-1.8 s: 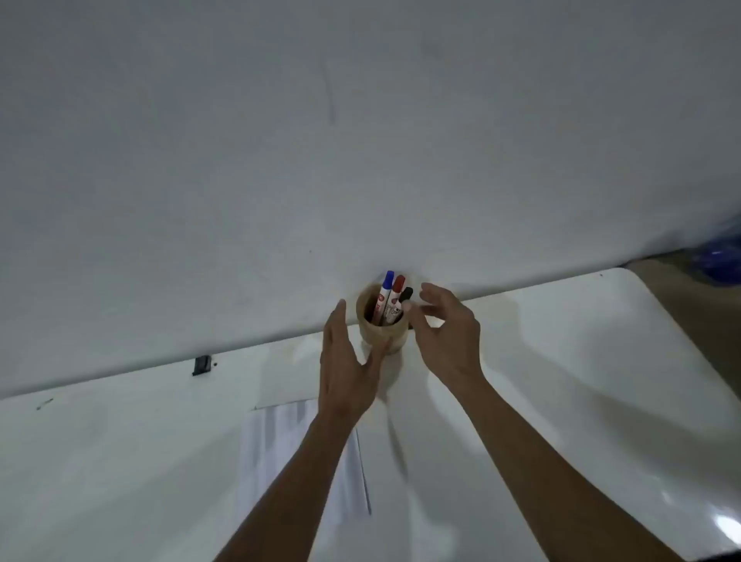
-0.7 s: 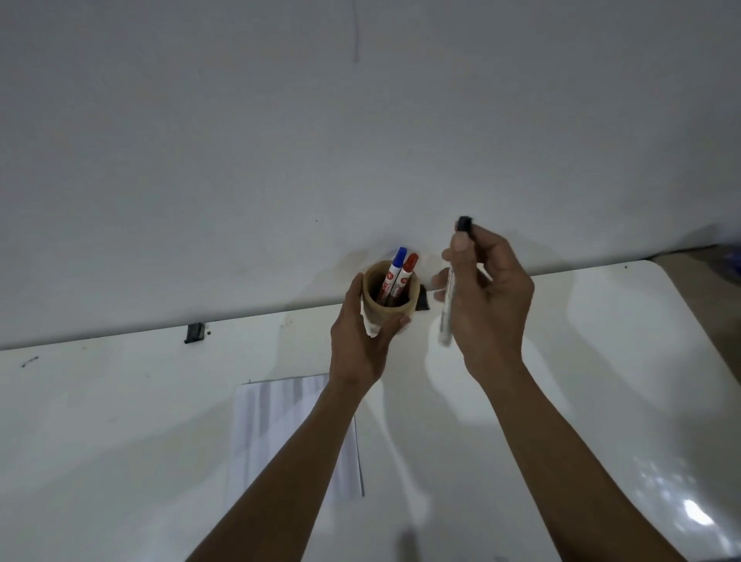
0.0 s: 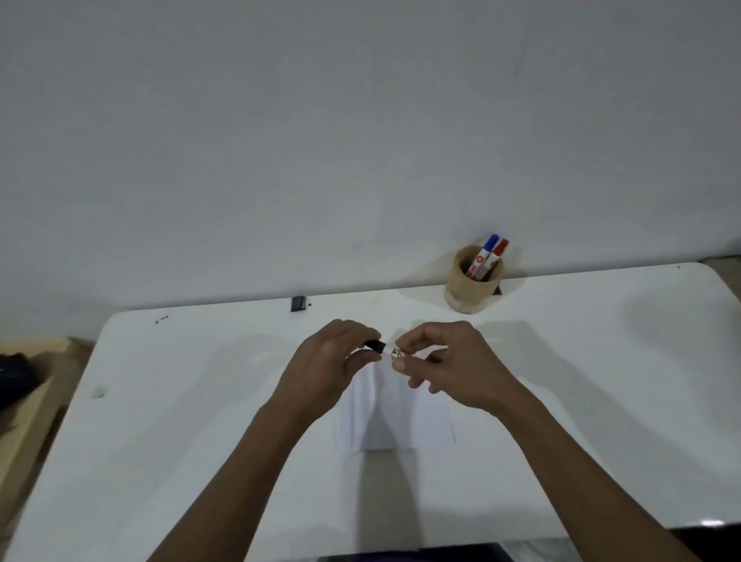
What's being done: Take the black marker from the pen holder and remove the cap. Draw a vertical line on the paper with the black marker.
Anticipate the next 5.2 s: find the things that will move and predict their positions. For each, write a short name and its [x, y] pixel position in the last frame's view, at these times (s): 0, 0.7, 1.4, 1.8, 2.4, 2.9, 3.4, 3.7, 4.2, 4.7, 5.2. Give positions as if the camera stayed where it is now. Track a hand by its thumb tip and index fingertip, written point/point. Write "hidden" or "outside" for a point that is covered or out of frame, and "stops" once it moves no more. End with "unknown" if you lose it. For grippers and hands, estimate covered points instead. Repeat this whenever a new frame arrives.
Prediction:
black marker: [399, 355] [335, 384] [404, 331] [419, 344] [413, 351] [381, 344] [380, 346] [377, 346] [376, 347] [377, 346] [386, 335]
black marker cap: [375, 345] [288, 379] [295, 362] [297, 344] stops
left hand: [375, 352]/[378, 339] [292, 382]/[296, 378] [294, 366]/[296, 369] [293, 344]/[290, 348] [310, 363]/[293, 344] [338, 399]/[334, 366] [341, 401]/[337, 369] [342, 401]/[337, 369] [341, 401]/[336, 368] [342, 401]/[337, 368] [303, 355]/[293, 331]
right hand: [397, 360]/[400, 352] [339, 379]/[338, 375] [393, 330]/[390, 331] [405, 345]/[402, 346] [389, 353]/[400, 351] [353, 351]/[361, 346] [353, 348]/[363, 350] [350, 348]/[360, 348] [348, 349]/[361, 353] [350, 350]/[360, 351] [358, 342]/[363, 335]

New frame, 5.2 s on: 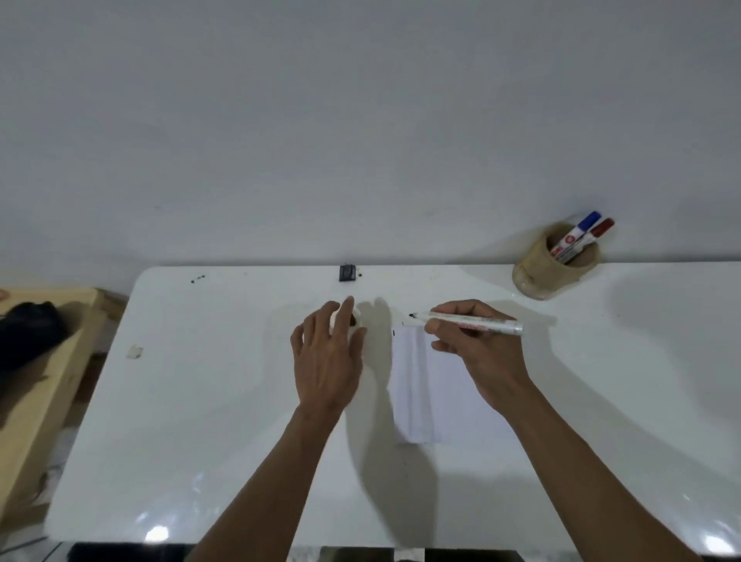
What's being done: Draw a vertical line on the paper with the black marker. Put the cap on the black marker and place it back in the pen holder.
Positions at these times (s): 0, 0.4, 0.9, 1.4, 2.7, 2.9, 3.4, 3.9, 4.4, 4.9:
black marker: [468, 322] [481, 343] [452, 350] [448, 371] [629, 321] [622, 310] [685, 242] [603, 244] [588, 246] [588, 246]
black marker cap: [353, 320] [352, 327] [366, 347] [360, 379] [560, 325] [557, 295] [730, 209] [623, 230] [605, 231] [605, 231]
red marker: [586, 241] [586, 241] [586, 241] [586, 241] [586, 241] [586, 241] [586, 241] [586, 241] [595, 236] [641, 211]
red marker cap: [602, 227] [602, 227] [602, 227] [602, 227] [602, 227] [602, 227] [602, 227] [602, 227] [607, 223] [611, 245]
left hand: [359, 332]/[347, 305] [355, 329]/[356, 325] [363, 360]/[365, 349] [358, 389]/[361, 375] [556, 331]/[571, 329] [564, 302]/[576, 297] [604, 277]/[573, 231] [604, 283]/[569, 231] [590, 281]/[560, 236] [588, 281]/[558, 238]
right hand: [432, 327]/[438, 319] [445, 346]/[453, 340] [411, 342]/[413, 348] [406, 368]/[404, 372] [618, 324]/[618, 308] [637, 321]/[648, 310] [672, 248]/outside [608, 240]/[626, 216] [598, 226]/[615, 218] [675, 178]/[672, 185]

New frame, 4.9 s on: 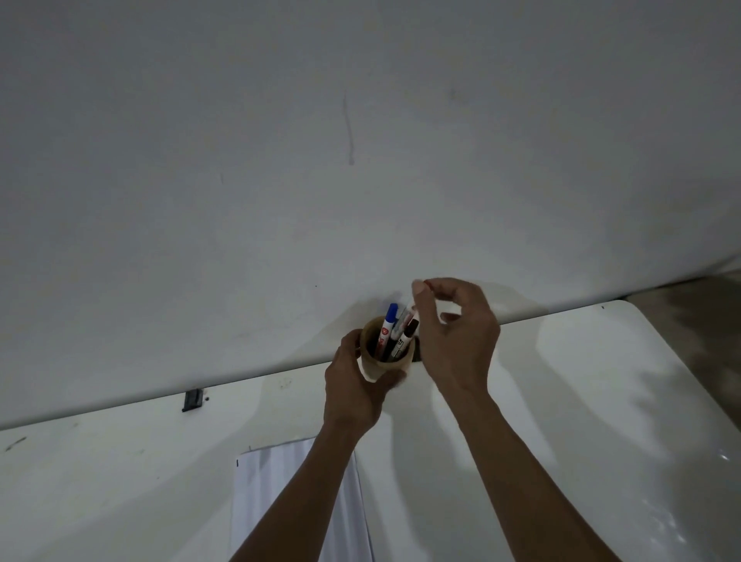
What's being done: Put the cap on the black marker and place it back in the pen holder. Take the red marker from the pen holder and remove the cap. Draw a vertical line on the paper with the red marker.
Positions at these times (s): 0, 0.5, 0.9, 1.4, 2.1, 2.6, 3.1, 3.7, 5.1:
red marker: [410, 313] [481, 373] [425, 446] outside outside outside [318, 469] [317, 462] [281, 446]
red marker cap: [404, 342] [401, 372] [398, 401] outside outside outside [177, 523] [199, 464] [199, 464]
left hand: [405, 373]/[375, 333] [401, 375]/[371, 334] [355, 402]/[344, 363] outside outside outside [194, 468]/[190, 471] [197, 506]/[183, 488] [240, 531]/[235, 491]
right hand: [423, 283]/[427, 286] [505, 300]/[504, 312] [398, 424]/[401, 399] outside outside outside/[238, 559] [293, 470]/[291, 474] [278, 480]/[297, 468] [244, 457]/[257, 459]

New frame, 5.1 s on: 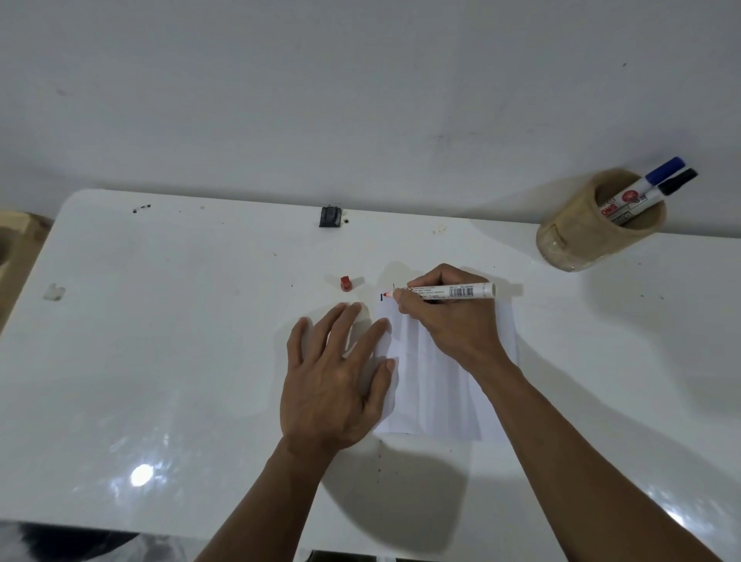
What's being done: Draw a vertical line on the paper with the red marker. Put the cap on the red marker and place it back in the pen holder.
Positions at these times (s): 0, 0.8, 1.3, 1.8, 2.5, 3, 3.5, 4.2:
red marker: [441, 292] [442, 296] [476, 278] [509, 307] [509, 325] [477, 423] [454, 475] outside
red marker cap: [346, 283] [346, 283] [346, 283] [352, 292] [367, 317] [350, 448] [323, 479] outside
left hand: [384, 361]/[376, 323] [384, 362]/[376, 323] [382, 352]/[371, 314] [342, 281]/[345, 275] [365, 333]/[372, 317] [360, 462]/[371, 450] [332, 475]/[342, 466] [700, 292]/[660, 236]
right hand: [399, 290]/[411, 296] [394, 294]/[412, 301] [430, 284]/[443, 273] [465, 305]/[481, 301] [455, 307]/[453, 315] [419, 426]/[413, 426] [495, 505]/[523, 489] outside

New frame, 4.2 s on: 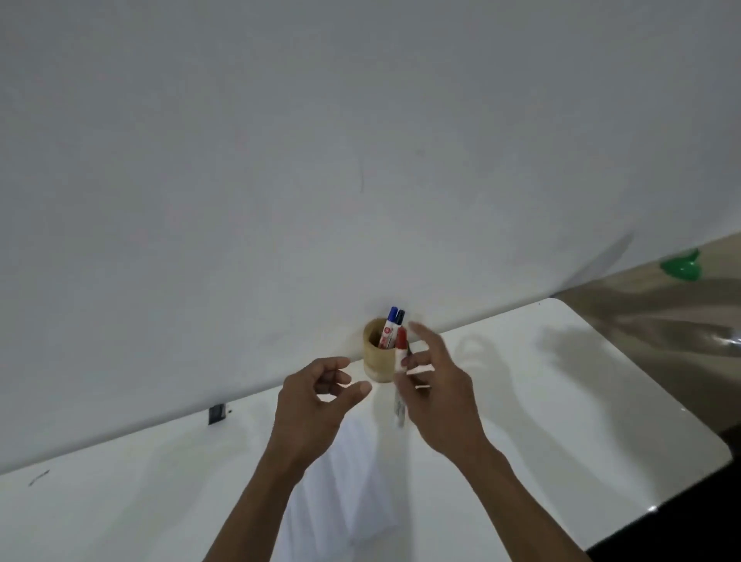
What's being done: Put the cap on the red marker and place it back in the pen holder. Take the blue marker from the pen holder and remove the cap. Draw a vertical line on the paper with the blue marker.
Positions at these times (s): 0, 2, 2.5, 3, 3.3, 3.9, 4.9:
red marker: [401, 377] [397, 330] stops
red marker cap: [402, 338] [401, 319] stops
blue marker: [388, 328] [384, 323] [391, 315] [359, 461] [312, 531] [318, 450] [327, 424]
blue marker cap: [393, 314] [389, 310] [356, 379] [302, 494] outside [210, 501] [234, 458]
left hand: [367, 383]/[351, 363] [381, 363]/[377, 337] [368, 389]/[337, 366] [307, 517]/[300, 482] outside [215, 503]/[212, 507] [251, 487]/[240, 466]
right hand: [400, 369]/[406, 323] [384, 314]/[390, 306] [424, 332]/[430, 323] [318, 481]/[321, 469] [276, 541]/[273, 548] [289, 459]/[287, 462] [294, 444]/[304, 436]

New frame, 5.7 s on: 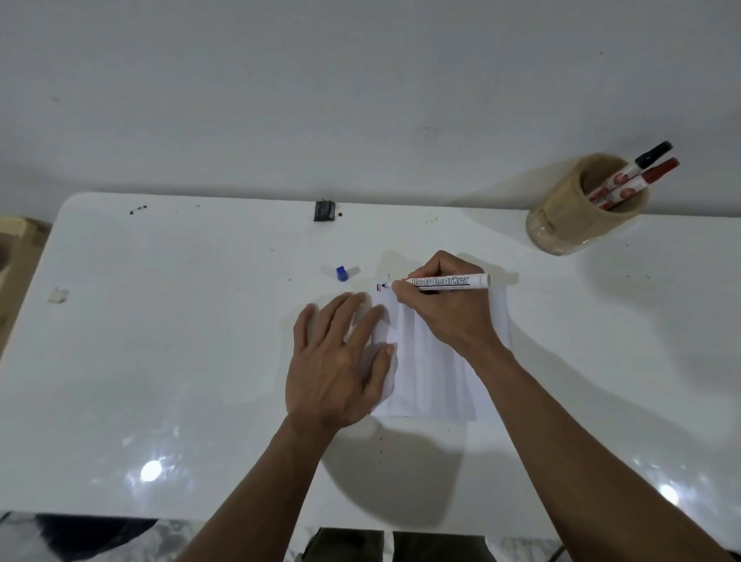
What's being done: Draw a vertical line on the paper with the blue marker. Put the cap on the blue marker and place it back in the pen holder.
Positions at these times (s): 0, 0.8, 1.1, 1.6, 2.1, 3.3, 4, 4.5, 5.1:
blue marker: [439, 283] [438, 284] [443, 280] [482, 268] [483, 289] [442, 438] [540, 404] [731, 225] [688, 171]
blue marker cap: [342, 273] [342, 273] [342, 273] [342, 273] [334, 284] [320, 450] [462, 369] outside outside
left hand: [381, 345]/[372, 310] [382, 344]/[372, 308] [384, 345]/[373, 309] [345, 287]/[336, 253] [337, 288]/[338, 283] [326, 439]/[340, 424] [460, 368]/[475, 358] [658, 197]/[675, 130] [643, 231]/[611, 170]
right hand: [399, 285]/[418, 291] [397, 288]/[418, 294] [399, 283]/[418, 288] [429, 273]/[447, 267] [434, 291]/[444, 281] [361, 439]/[376, 438] [570, 444]/[593, 434] [704, 228]/outside [677, 171]/outside

